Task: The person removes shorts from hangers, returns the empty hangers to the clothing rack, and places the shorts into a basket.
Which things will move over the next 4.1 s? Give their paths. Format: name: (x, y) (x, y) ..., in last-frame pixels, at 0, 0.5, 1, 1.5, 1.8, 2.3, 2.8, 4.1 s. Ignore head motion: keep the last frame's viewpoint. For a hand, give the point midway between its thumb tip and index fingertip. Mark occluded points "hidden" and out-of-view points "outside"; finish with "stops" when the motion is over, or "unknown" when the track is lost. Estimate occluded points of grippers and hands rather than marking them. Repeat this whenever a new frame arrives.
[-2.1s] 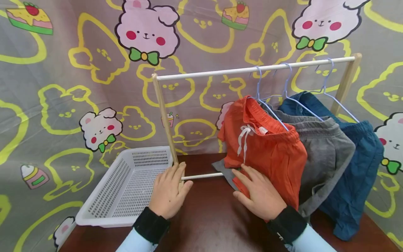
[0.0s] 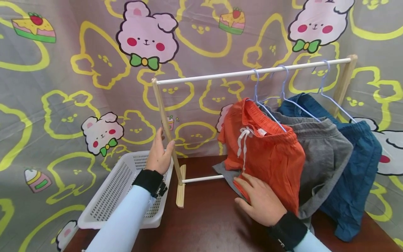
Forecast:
left hand: (167, 133) (169, 126) stops

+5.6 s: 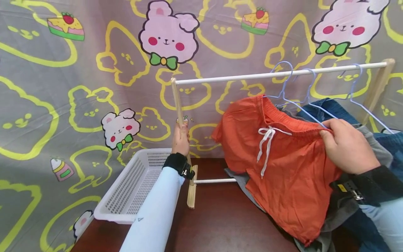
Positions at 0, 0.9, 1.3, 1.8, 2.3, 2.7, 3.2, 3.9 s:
orange shorts with white drawstring: (279, 157) (273, 160) (267, 166) (263, 171) (260, 183) (263, 188) (265, 193) (262, 195)
light blue wire hanger: (286, 106) (280, 108) (270, 119) (258, 132) (251, 150) (251, 156) (249, 164) (246, 164)
right hand: (323, 128) (319, 128) (312, 136) (301, 145) (290, 159) (290, 162) (287, 167) (284, 168)

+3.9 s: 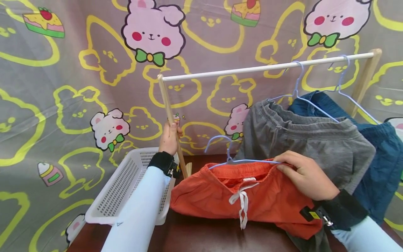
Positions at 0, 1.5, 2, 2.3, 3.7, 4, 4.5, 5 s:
orange shorts with white drawstring: (249, 197) (246, 199) (247, 199) (246, 199) (238, 195) (235, 201) (229, 209) (226, 213)
light blue wire hanger: (237, 162) (236, 164) (236, 162) (236, 164) (225, 152) (227, 155) (232, 163) (237, 168)
left hand: (176, 123) (202, 176) (203, 180) (205, 178) (189, 168) (191, 169) (194, 173) (199, 176)
right hand: (275, 165) (272, 168) (271, 167) (271, 168) (287, 169) (276, 176) (278, 166) (267, 160)

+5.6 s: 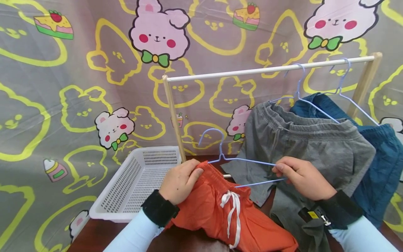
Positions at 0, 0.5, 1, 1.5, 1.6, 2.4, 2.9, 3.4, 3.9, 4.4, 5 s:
light blue wire hanger: (237, 167) (240, 167) (248, 165) (252, 161) (254, 158) (254, 157) (255, 145) (259, 124) (259, 107) (252, 108) (250, 117)
left hand: (202, 170) (198, 174) (194, 178) (189, 179) (188, 180) (192, 181) (196, 173) stops
right hand: (277, 168) (286, 167) (298, 164) (305, 160) (308, 159) (310, 159) (310, 155) (311, 143) (304, 128) (294, 125) (290, 132)

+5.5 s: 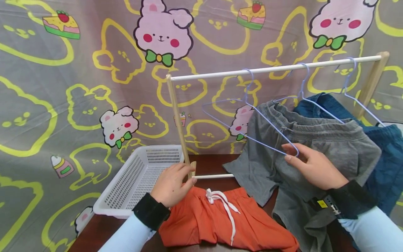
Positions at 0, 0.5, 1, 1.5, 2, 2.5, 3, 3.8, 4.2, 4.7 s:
orange shorts with white drawstring: (224, 219) (224, 219) (224, 219) (224, 219) (224, 219) (224, 219) (224, 219) (215, 220) (213, 220) (210, 219)
left hand: (195, 176) (182, 179) (156, 187) (136, 189) (115, 186) stops
right hand: (285, 152) (274, 165) (270, 171) (269, 173) (264, 176) (249, 182) (218, 198) (207, 217) (205, 218) (206, 210)

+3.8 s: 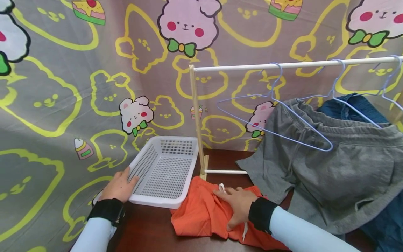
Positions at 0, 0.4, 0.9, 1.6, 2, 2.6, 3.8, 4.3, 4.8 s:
orange shorts with white drawstring: (227, 216) (225, 215) (221, 214) (223, 212) (219, 195) (198, 164) (161, 149) (164, 174) (162, 183)
right hand: (219, 211) (217, 212) (218, 205) (221, 184) (218, 164) (196, 134) (161, 122) (162, 156) (164, 173)

